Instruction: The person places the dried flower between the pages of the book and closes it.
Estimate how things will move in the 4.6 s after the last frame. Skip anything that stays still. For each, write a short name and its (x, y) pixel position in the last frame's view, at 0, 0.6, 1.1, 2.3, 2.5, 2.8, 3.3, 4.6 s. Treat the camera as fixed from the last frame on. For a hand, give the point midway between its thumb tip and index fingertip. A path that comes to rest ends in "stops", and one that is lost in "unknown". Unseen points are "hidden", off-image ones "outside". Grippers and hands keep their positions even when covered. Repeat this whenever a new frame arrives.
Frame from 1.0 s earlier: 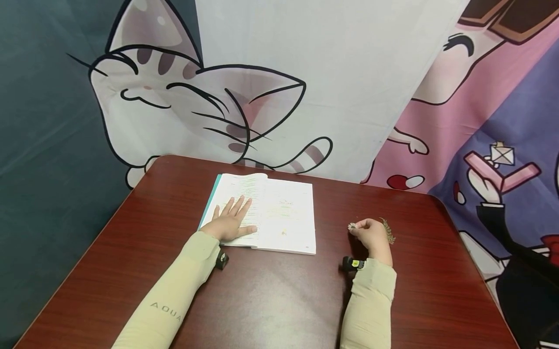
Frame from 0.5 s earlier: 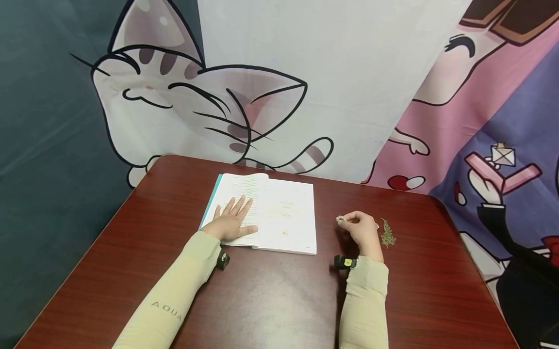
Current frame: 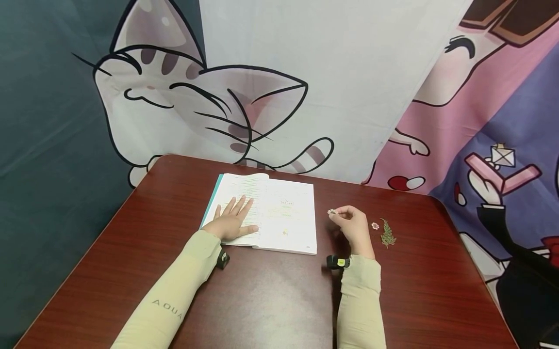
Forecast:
small white dried flower: (331, 212) (318, 209) (302, 209) (285, 202) stops
right hand: (332, 216) (319, 211) (302, 210) (285, 205) (287, 205) (290, 203) (294, 201) (314, 209)

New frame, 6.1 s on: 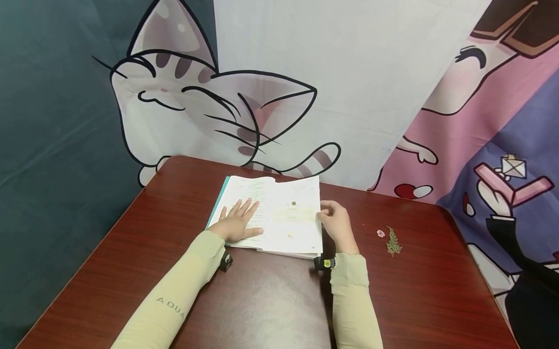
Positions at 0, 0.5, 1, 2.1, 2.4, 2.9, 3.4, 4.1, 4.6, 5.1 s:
small white dried flower: (293, 203) (292, 198) (276, 201) hidden hidden hidden hidden hidden hidden hidden
right hand: (319, 208) (314, 199) (286, 206) (264, 221) (264, 222) (263, 222) (263, 223) (266, 224) (279, 217) (315, 204)

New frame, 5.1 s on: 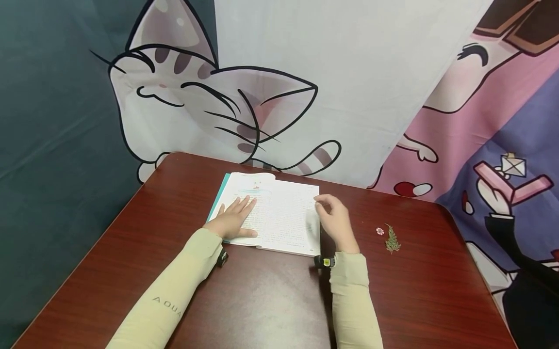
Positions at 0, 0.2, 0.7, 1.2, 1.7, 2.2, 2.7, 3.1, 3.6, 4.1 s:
right hand: (315, 202) (334, 200) (350, 206) (371, 218) (380, 229) (380, 232) (380, 233) (380, 233) (380, 233) (375, 232)

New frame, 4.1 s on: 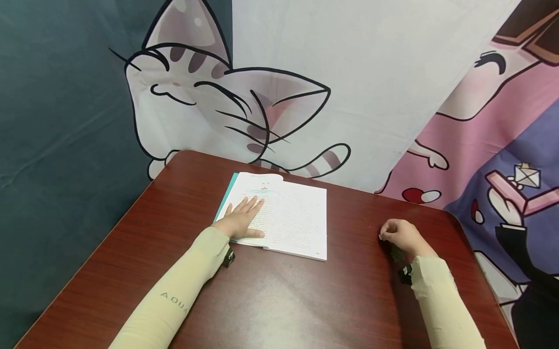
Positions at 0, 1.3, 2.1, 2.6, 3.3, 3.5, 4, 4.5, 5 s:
small pink dried flower: (381, 237) (340, 223) (308, 220) (300, 212) stops
right hand: (383, 237) (342, 222) (311, 218) (303, 212) (298, 209) (300, 207) (309, 205) (325, 211) (327, 217)

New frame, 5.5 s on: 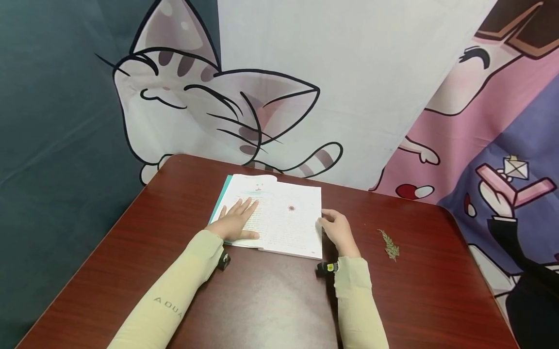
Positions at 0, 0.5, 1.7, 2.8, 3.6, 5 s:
small pink dried flower: (292, 208) (291, 207) (275, 204) hidden hidden hidden
right hand: (320, 216) (320, 209) (280, 206) (269, 204) (269, 204) (293, 209)

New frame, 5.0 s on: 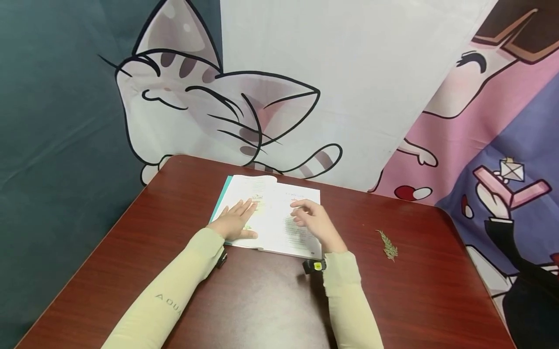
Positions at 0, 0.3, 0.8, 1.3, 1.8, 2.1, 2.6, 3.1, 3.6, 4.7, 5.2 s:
green dried leaf sprig: (389, 246) (389, 246) (389, 246) (389, 246) (387, 244) (387, 244) (387, 244) (386, 242) (381, 236) (354, 217) (337, 214)
right hand: (293, 210) (325, 205) (367, 213) (392, 227) (394, 241) (392, 243) (390, 246) (392, 244) (386, 233) (358, 211) (342, 208)

